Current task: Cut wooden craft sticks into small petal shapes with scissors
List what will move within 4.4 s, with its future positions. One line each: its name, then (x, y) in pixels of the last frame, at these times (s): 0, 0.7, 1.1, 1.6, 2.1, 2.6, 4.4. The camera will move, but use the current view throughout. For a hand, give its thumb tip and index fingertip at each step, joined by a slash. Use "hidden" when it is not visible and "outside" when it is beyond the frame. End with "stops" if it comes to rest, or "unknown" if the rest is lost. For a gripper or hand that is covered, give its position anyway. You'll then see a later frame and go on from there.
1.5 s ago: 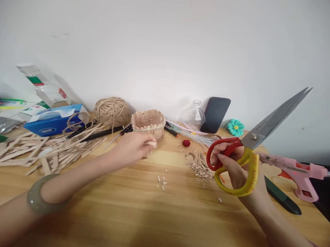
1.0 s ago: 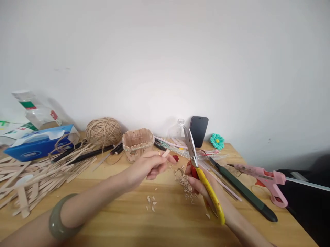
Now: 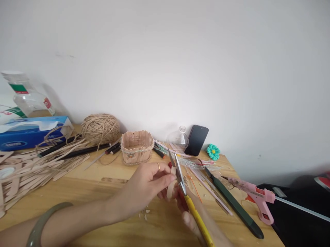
scissors with red and yellow handles: (186, 196) (183, 195) (184, 196) (184, 198) (184, 196) (185, 196) (192, 186)
short wooden craft stick: (172, 183) (172, 184) (172, 184) (173, 186) (172, 185) (172, 184) (166, 165)
left hand: (176, 174)/(174, 185) (175, 176)/(173, 187) (176, 176)/(173, 187) (177, 176)/(173, 184) (176, 176)/(174, 187) (177, 176)/(172, 188) (174, 164)/(173, 165)
right hand: (183, 213)/(175, 202) (181, 213)/(164, 193) (180, 214)/(166, 188) (182, 215)/(164, 188) (184, 216)/(167, 186) (174, 212)/(167, 202) (194, 197)/(190, 209)

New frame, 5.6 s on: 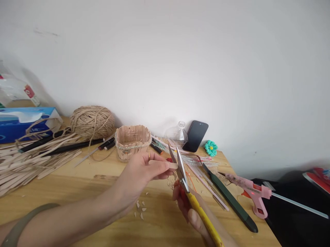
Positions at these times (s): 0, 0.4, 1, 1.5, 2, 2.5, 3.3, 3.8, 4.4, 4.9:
short wooden craft stick: (164, 165) (163, 161) (162, 158) (161, 155) (166, 166) (168, 169) (165, 169) (162, 165) (160, 156) (165, 162)
left hand: (173, 162)/(168, 165) (172, 161)/(169, 165) (171, 158)/(167, 163) (170, 155)/(165, 159) (173, 166)/(174, 164) (174, 167)/(175, 170) (175, 167)/(172, 172) (172, 166)/(172, 167) (167, 160)/(165, 157) (170, 160)/(166, 160)

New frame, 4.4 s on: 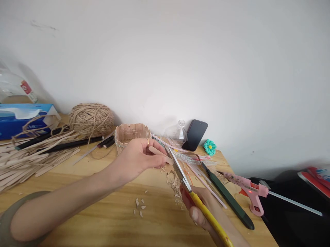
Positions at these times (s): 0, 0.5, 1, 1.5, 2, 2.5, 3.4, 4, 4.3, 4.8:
scissors with red and yellow handles: (190, 192) (190, 191) (190, 191) (188, 194) (188, 194) (189, 192) (188, 192) (198, 176) (200, 178) (190, 185)
short wooden craft stick: (161, 155) (166, 160) (170, 176) (174, 182) (172, 182) (168, 180) (165, 176) (167, 172) (166, 171) (164, 162)
left hand: (168, 159)/(165, 156) (170, 159)/(166, 159) (174, 174)/(171, 173) (178, 176)/(171, 174) (177, 177)/(170, 175) (173, 174)/(172, 176) (170, 172)/(171, 173) (171, 169)/(175, 165) (172, 165)/(167, 168) (168, 163)/(166, 160)
right hand: (186, 210)/(194, 215) (198, 195)/(185, 208) (193, 209)/(178, 204) (190, 214)/(176, 204) (186, 211)/(179, 207) (189, 208)/(189, 212) (191, 208)/(188, 214) (187, 182)/(201, 207) (197, 190)/(197, 204) (180, 201)/(180, 194)

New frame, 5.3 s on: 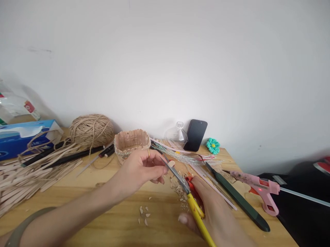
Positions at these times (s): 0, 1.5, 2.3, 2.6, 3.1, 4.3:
scissors with red and yellow handles: (189, 194) (192, 200) (191, 201) (191, 201) (190, 202) hidden
short wooden craft stick: (164, 169) (166, 176) (167, 179) (167, 180) (166, 181) (158, 198)
left hand: (169, 170)/(168, 168) (169, 173)/(167, 175) (170, 178)/(168, 180) (171, 180)/(169, 183) (170, 180)/(169, 182) (166, 187)/(161, 191)
right hand: (177, 210)/(188, 199) (182, 207)/(196, 216) (181, 214)/(190, 214) (180, 214)/(183, 211) (178, 212)/(196, 216) unknown

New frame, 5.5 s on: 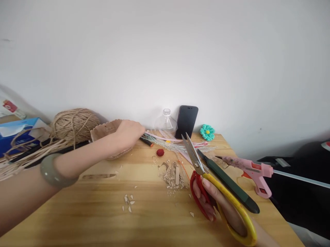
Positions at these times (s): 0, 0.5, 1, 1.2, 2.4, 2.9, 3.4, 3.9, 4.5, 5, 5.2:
scissors with red and yellow handles: (203, 174) (202, 180) (194, 177) (191, 175) (168, 168) (166, 173) (169, 168) (155, 177) (147, 182) stops
small wooden petal piece: hidden hidden hidden (158, 176) (144, 182) (144, 183) (144, 182) (131, 150) stops
left hand: (139, 134)/(138, 139) (150, 145)/(149, 138) (150, 148)/(149, 151) (158, 176)/(157, 176) (142, 183)/(142, 185) (141, 182)/(143, 186) (142, 180)/(142, 183) (132, 150)/(132, 154) (133, 153)/(133, 156) (132, 152)/(131, 155) (131, 151)/(130, 155)
right hand: (200, 173)/(202, 197) (199, 182)/(200, 206) unknown

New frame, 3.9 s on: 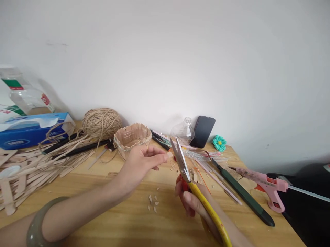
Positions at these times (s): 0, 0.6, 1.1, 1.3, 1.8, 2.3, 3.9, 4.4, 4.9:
scissors with red and yellow handles: (190, 183) (185, 186) (184, 186) (184, 186) (184, 186) (184, 187) (198, 211) (190, 197) (185, 193)
small wooden petal piece: (170, 155) (170, 157) (168, 157) (168, 156) (168, 158) (167, 160) (174, 181) (170, 162) (166, 161)
left hand: (172, 155)/(169, 158) (172, 158)/(169, 160) (169, 157)/(167, 159) (169, 155)/(167, 159) (169, 157)/(167, 161) (167, 160)/(166, 162) (176, 180)/(173, 182) (170, 161)/(169, 164) (168, 160)/(167, 163)
right hand: (183, 193)/(179, 201) (176, 196)/(181, 205) (174, 194)/(182, 203) (175, 195)/(177, 202) (176, 197)/(178, 202) (177, 198)/(181, 204) (190, 220)/outside (182, 207)/(184, 216) (176, 206)/(178, 211)

